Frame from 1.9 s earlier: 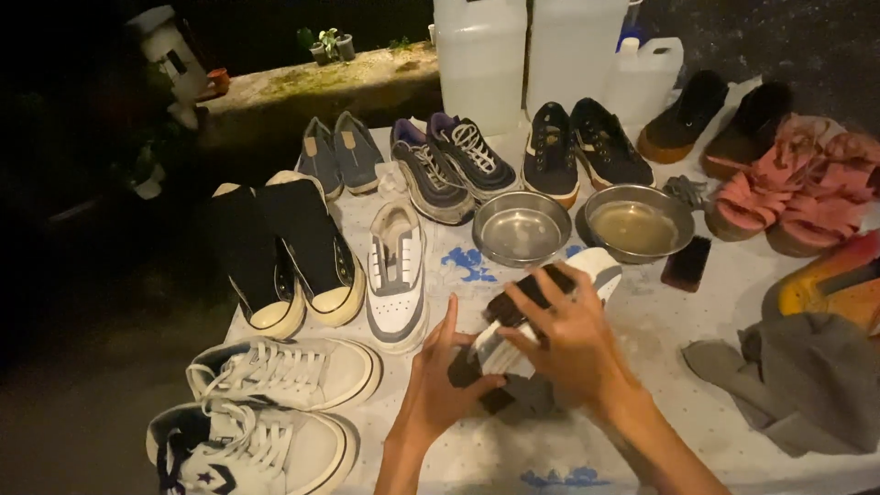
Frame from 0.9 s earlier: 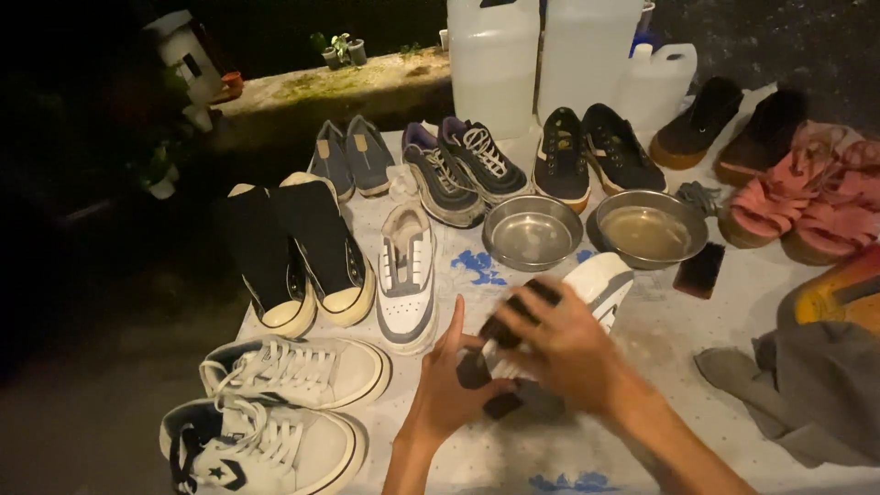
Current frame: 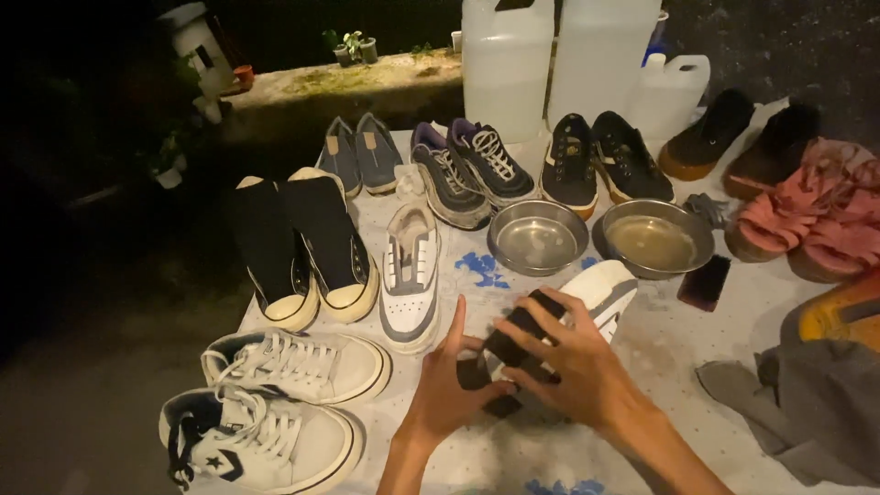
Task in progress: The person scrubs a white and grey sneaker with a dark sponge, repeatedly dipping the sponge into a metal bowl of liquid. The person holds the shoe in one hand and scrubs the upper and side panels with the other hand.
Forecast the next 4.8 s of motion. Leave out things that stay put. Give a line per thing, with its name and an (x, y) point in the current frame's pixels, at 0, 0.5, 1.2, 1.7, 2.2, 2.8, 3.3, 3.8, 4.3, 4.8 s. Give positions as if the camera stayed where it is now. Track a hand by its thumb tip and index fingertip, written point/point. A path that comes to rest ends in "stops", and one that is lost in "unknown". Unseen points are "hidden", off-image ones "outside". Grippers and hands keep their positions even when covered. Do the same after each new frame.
dark scrubbing sponge: (525, 327) (542, 297) (515, 324) (538, 304) (545, 313) (541, 317) (521, 328) (535, 317) (553, 293) (531, 321)
right hand: (507, 368)/(499, 322) (524, 334)/(515, 288) (493, 365)/(486, 324) (512, 346)/(506, 300) (517, 361)/(508, 312) (508, 356)/(506, 315) (493, 378)/(490, 333) (520, 363)/(508, 311) (525, 327)/(523, 287) (517, 355)/(506, 307)

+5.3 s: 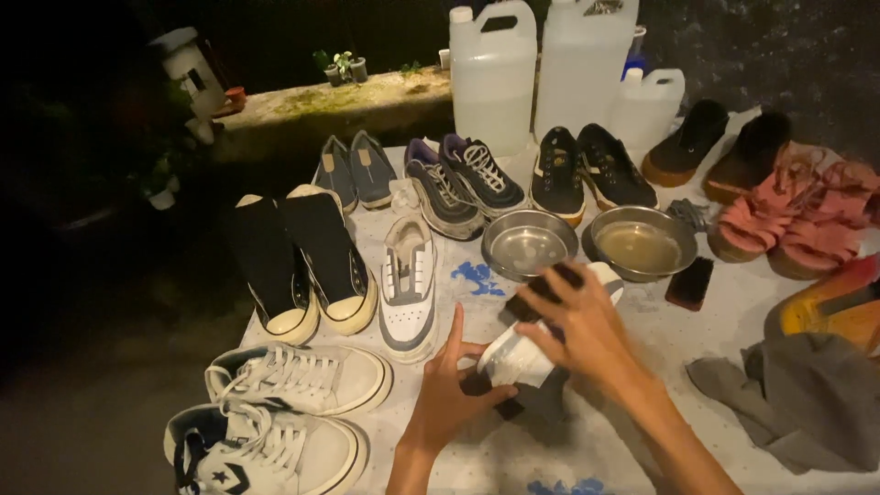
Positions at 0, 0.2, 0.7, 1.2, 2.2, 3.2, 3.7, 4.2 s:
white and grey sneaker: (538, 349) (537, 349) (538, 348) (536, 349) (535, 350) (550, 342) (557, 343) (556, 346)
dark scrubbing sponge: (545, 294) (520, 320) (513, 318) (538, 305) (550, 318) (584, 284) (587, 290) (595, 277)
left hand: (517, 386)/(456, 303) (517, 389)/(453, 303) (515, 391)/(450, 303) (515, 385)/(451, 300) (515, 386)/(452, 302) (515, 391)/(454, 300) (522, 402)/(472, 308) (518, 408)/(475, 313)
right hand: (516, 329)/(516, 289) (502, 360)/(488, 319) (491, 361)/(486, 318) (514, 343)/(505, 309) (534, 362)/(520, 317) (563, 320)/(554, 278) (567, 327)/(554, 287) (571, 307)/(571, 272)

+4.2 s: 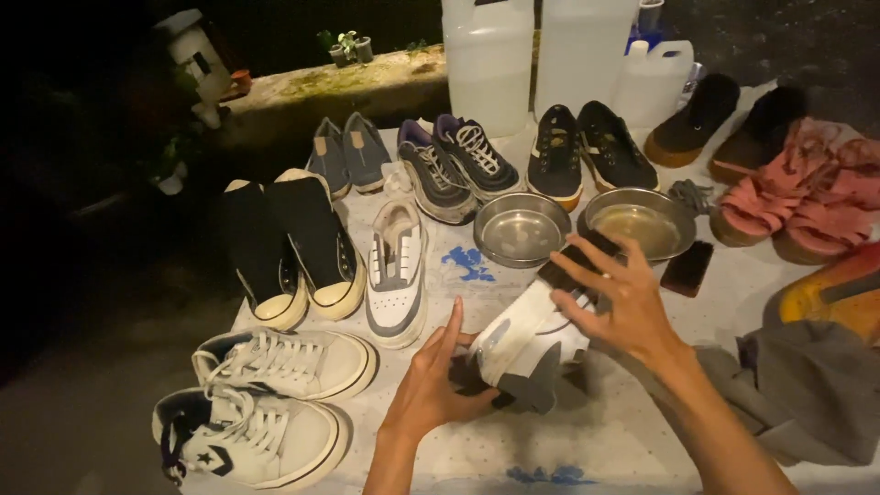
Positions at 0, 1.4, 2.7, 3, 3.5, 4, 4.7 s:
dark scrubbing sponge: (579, 263) (578, 254) (577, 254) (572, 251) (549, 274) (560, 278) (570, 267)
right hand: (554, 294)/(554, 257) (560, 284)/(559, 248) (564, 272)/(558, 237) (556, 268)/(558, 231) (534, 315)/(524, 272) (543, 319)/(544, 264) (549, 298)/(552, 254)

